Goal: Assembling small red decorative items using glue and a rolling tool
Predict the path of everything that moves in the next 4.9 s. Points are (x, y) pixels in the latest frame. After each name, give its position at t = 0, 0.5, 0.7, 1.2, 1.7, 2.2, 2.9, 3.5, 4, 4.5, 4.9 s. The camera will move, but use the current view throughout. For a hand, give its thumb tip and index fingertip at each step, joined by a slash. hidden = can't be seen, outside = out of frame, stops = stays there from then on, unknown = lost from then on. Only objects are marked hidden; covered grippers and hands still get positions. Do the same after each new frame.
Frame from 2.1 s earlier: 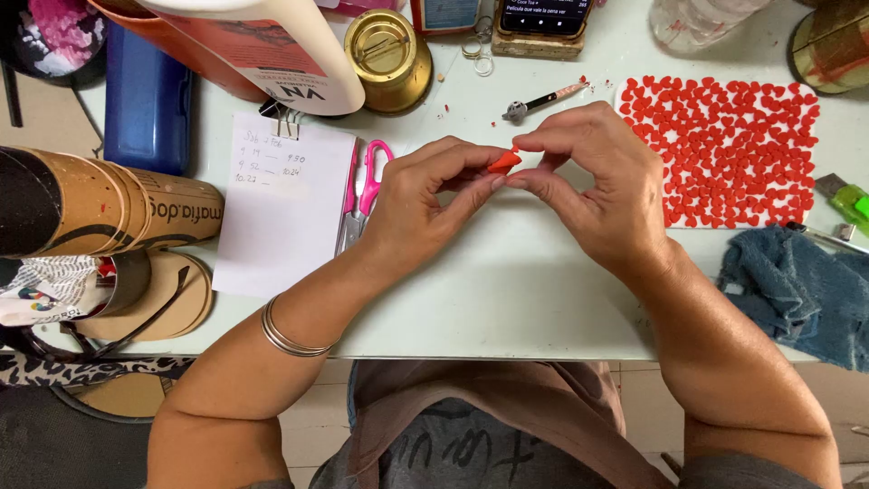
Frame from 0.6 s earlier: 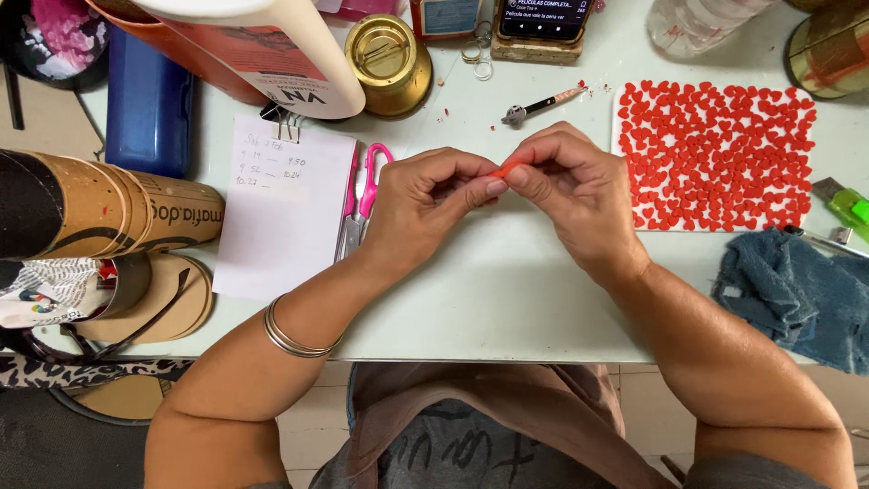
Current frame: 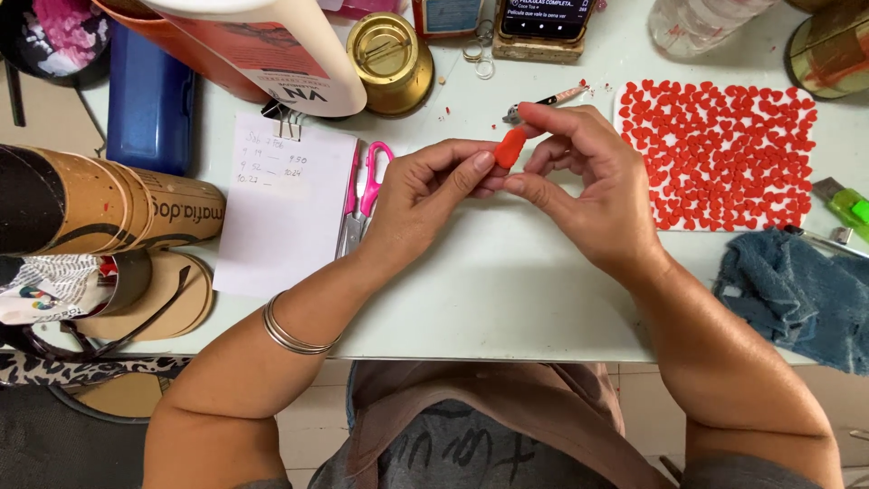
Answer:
red clay piece: (509, 147) (496, 159) (494, 161) (508, 166) (507, 173) (506, 166) (506, 171) (515, 161) (509, 252) (514, 246) (514, 246)
blue cloth rag: (801, 296) (801, 296) (801, 296) (801, 296) (801, 296) (801, 296) (801, 296) (801, 296) (801, 296) (848, 309) (834, 407)
left hand: (493, 154)/(509, 148) (495, 166)/(484, 119) (500, 163)/(502, 147) (500, 172)/(514, 169) (496, 165)/(502, 159) (504, 176)/(503, 170) (510, 186)/(510, 170) (499, 179)/(518, 158) (429, 119)/(497, 135) (522, 227)/(515, 216) (661, 363)/(668, 304)
right hand: (502, 180)/(524, 107) (508, 175)/(513, 155) (506, 177)/(511, 160) (517, 162)/(518, 147) (513, 168)/(521, 132) (513, 165)/(511, 156) (524, 160)/(530, 145) (524, 155)/(537, 125) (505, 237)/(500, 218) (812, 318)/(807, 278) outside

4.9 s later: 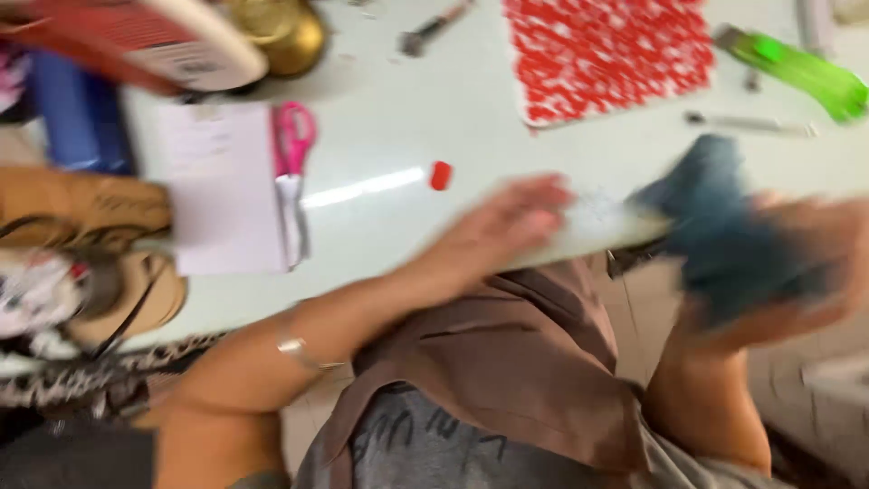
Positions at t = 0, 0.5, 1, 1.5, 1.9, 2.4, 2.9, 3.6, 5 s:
blue cloth rag: (726, 231) (608, 255) (558, 261) (560, 244) (615, 223) (583, 273) (608, 270) (578, 282) hidden
clear pen with black cap: (751, 124) (751, 124) (735, 185) (760, 82) (709, 74) stops
left hand: (545, 223)/(563, 178) (594, 267)/(605, 257) (559, 226)/(550, 251) (552, 230)/(555, 220) (622, 265)/(640, 239) (575, 290)/(551, 282) (565, 269)/(590, 247) (364, 236)/(348, 203) (192, 51)/outside
right hand: (838, 250)/(799, 255) (615, 279)/(625, 232) (741, 186)/(742, 175) (748, 63)/(757, 41) (691, 216)/(659, 208) (622, 273)/(608, 252) (639, 251)/(683, 272) (617, 259)/(632, 247) unknown

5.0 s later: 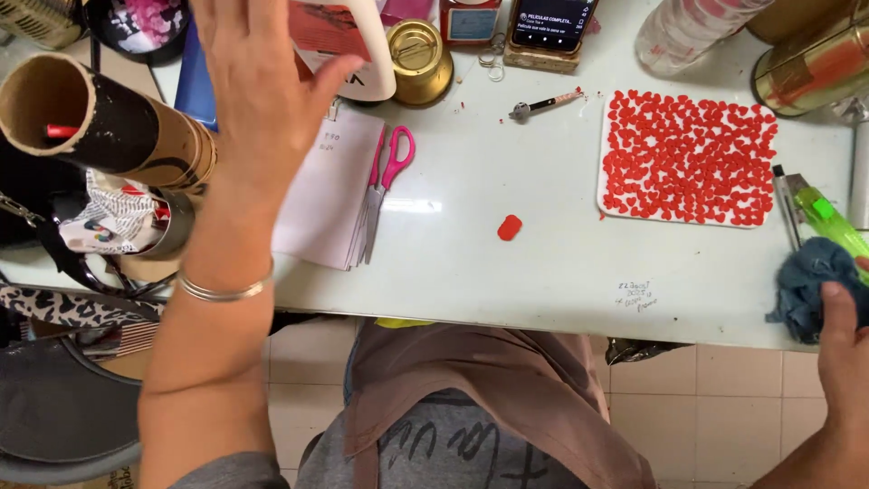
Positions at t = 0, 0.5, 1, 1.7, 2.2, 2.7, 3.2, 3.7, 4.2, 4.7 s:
white lotion bottle with orange label: (339, 41) (432, 106) (678, 226) (713, 229) (705, 221) (706, 222) (713, 225) (714, 225) (712, 224) (745, 240)
black bottle cap lid: hidden hidden (516, 248) (547, 250) (542, 254) (575, 305) (577, 307) (576, 308) (573, 309) (466, 284)
left hand: (371, 61)/outside (427, 109)/(454, 79) (557, 274)/(539, 208) (554, 263)/(546, 224) (549, 271)/(548, 233) (587, 336)/(579, 243) (589, 339)/(584, 243) (587, 339)/(589, 246) (583, 341)/(585, 244) (463, 309)/(497, 267)

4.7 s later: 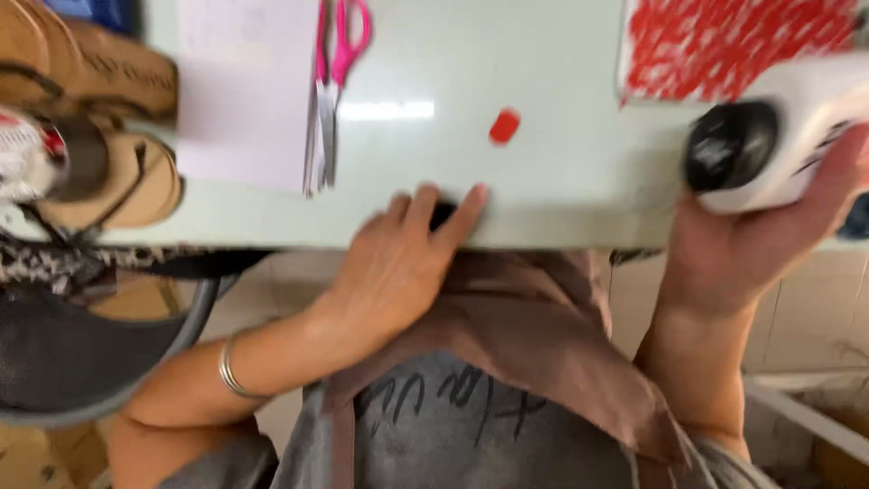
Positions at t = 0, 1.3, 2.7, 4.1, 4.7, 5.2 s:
white lotion bottle with orange label: (801, 133) (780, 182) (771, 311) outside outside outside
black bottle cap lid: (443, 215) (515, 199) (520, 181) hidden hidden hidden
left hand: (441, 244)/(479, 192) (517, 233)/(514, 148) (514, 209)/(517, 169) (421, 220)/(413, 191) (405, 202)/(415, 201) (403, 208)/(426, 207)
right hand: (845, 141)/(818, 71) (733, 192)/(742, 156) (663, 244)/(756, 220) outside (485, 244)/(492, 143) (474, 266)/(488, 172)

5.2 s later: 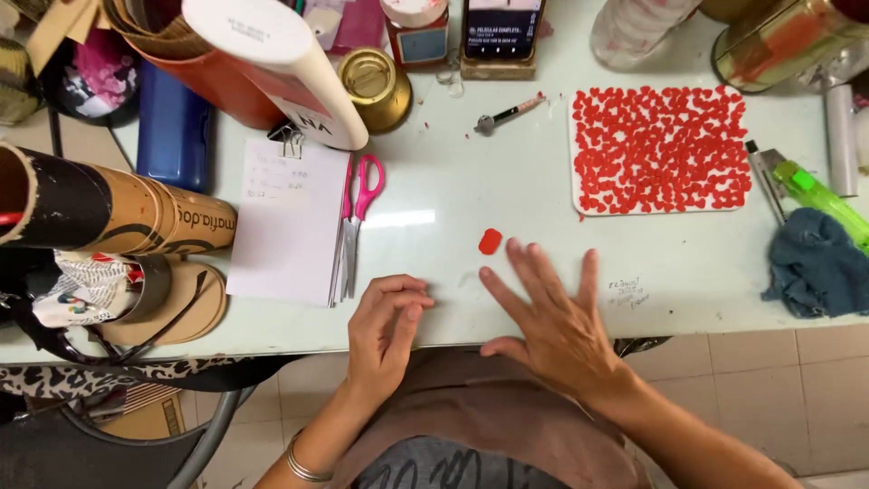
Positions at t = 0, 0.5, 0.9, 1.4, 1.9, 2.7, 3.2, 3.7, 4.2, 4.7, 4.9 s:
red clay piece: (489, 240) (489, 240) (489, 240) (489, 240) (489, 240) (495, 269) (500, 290) (486, 278) stops
small white rolling pin: (842, 141) (842, 141) (842, 141) (842, 141) (842, 141) (846, 131) (812, 170) (769, 218) (515, 291) (506, 278) (504, 276)
left hand: (413, 305)/(431, 302) (414, 301)/(431, 300) (449, 314)/(446, 282) (503, 324)/(500, 278) (469, 338)/(470, 295) (495, 250)/(510, 225) (497, 294)/(508, 253) (472, 259)/(478, 228) (467, 312)/(472, 297) (463, 285)/(478, 268) (465, 275)/(474, 264)
right hand: (475, 351)/(480, 271) (473, 349)/(480, 270) (494, 354)/(499, 275) (524, 331)/(534, 265) (606, 278)/(622, 252) (840, 173)/(862, 158) unknown

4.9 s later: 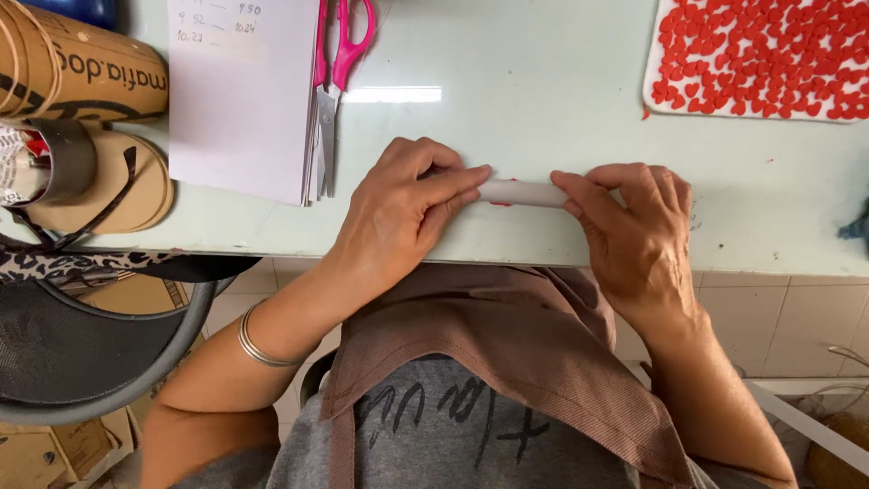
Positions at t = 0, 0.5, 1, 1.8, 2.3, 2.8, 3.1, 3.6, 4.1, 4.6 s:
red clay piece: (501, 198) (501, 198) (512, 198) (481, 180) (481, 180) (481, 180) (481, 180) (481, 180) (487, 186) (507, 221)
small white rolling pin: (525, 193) (537, 228) (688, 216) (610, 209) (508, 190) (502, 192) (502, 202) (557, 146) (570, 172) (635, 229)
left hand: (474, 188)/(489, 172) (472, 209)/(488, 176) (512, 201)/(520, 187) (430, 191)/(465, 180) (436, 211)/(462, 183) (441, 201)/(460, 186) (437, 209)/(457, 199) (461, 168)/(454, 131) (482, 177)/(468, 181) (526, 210)/(547, 195)
right hand: (571, 194)/(567, 177) (588, 234)/(589, 220) (732, 246)/(739, 226) (659, 224)/(661, 211) (548, 192)/(537, 177) (544, 196)/(536, 178) (541, 210)/(537, 196) (615, 177)/(609, 152) (609, 191)/(607, 164) (682, 222)/(680, 209)

